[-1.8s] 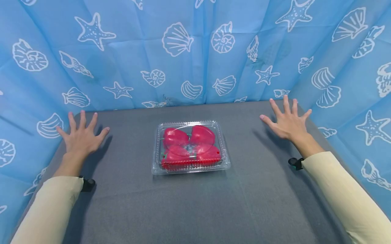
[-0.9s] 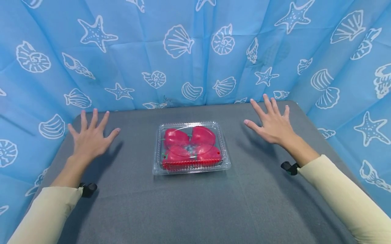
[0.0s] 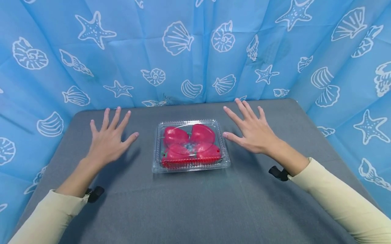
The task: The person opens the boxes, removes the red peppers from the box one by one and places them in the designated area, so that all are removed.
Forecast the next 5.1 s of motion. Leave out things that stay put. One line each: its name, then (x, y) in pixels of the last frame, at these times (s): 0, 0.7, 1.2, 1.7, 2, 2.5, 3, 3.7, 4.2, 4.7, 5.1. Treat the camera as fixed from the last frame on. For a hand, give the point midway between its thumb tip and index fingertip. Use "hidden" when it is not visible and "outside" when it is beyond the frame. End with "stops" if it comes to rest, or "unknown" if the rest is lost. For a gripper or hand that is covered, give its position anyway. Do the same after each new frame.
left hand: (137, 123) (153, 134) (158, 138) (159, 142) (159, 142) (159, 145) (159, 149) (158, 153) (159, 154) stops
right hand: (229, 121) (213, 138) (203, 154) (196, 166) (194, 170) (193, 175) (191, 176) (187, 175) (184, 174) (181, 174) (177, 174)

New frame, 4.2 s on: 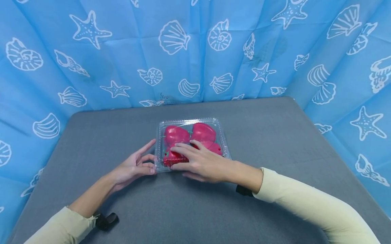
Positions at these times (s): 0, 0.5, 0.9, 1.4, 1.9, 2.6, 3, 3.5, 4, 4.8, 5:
right hand: (182, 174) (179, 173) (175, 173) (174, 172) (176, 173) (175, 171) (176, 172) (179, 172) (188, 172) (209, 168) (216, 167)

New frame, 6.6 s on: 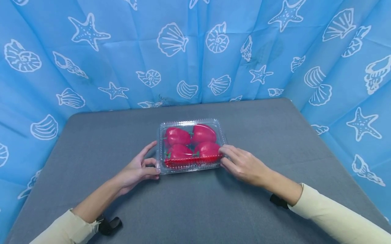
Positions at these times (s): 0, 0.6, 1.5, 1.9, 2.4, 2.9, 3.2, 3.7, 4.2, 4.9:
clear plastic clamshell box: (193, 146) (193, 146) (193, 147) (194, 147) (194, 147) (194, 144) (194, 141) stops
right hand: (224, 164) (226, 164) (228, 164) (229, 159) (232, 133) (238, 111) (235, 101) (230, 90) (225, 92) (222, 104)

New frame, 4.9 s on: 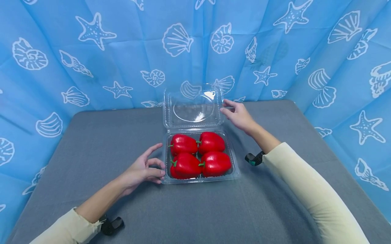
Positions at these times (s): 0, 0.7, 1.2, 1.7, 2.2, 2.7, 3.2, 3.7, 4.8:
right hand: (226, 105) (223, 114) (223, 114) (225, 111) (222, 139) (224, 151) (220, 156) (218, 160) (217, 165)

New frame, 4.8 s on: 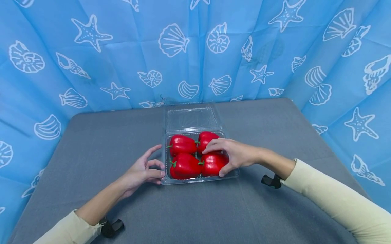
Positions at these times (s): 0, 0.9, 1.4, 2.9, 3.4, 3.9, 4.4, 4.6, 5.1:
red bell pepper: (214, 163) (215, 163) (215, 161) (231, 132) (239, 120) (251, 115) (257, 117) (260, 117) (267, 119)
right hand: (214, 164) (215, 163) (215, 160) (233, 130) (244, 117) (255, 111) (262, 112) (265, 112) (272, 112)

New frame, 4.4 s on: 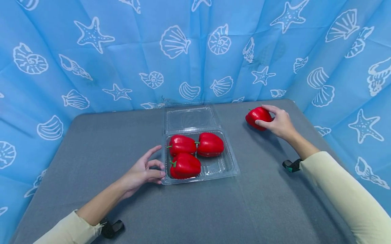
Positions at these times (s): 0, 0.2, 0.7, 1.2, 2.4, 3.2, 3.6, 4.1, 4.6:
red bell pepper: (259, 119) (262, 119) (269, 120) stops
right hand: (264, 113) (267, 114) (274, 113) (277, 113) (246, 112) (219, 133) (215, 140) (211, 142) (210, 143)

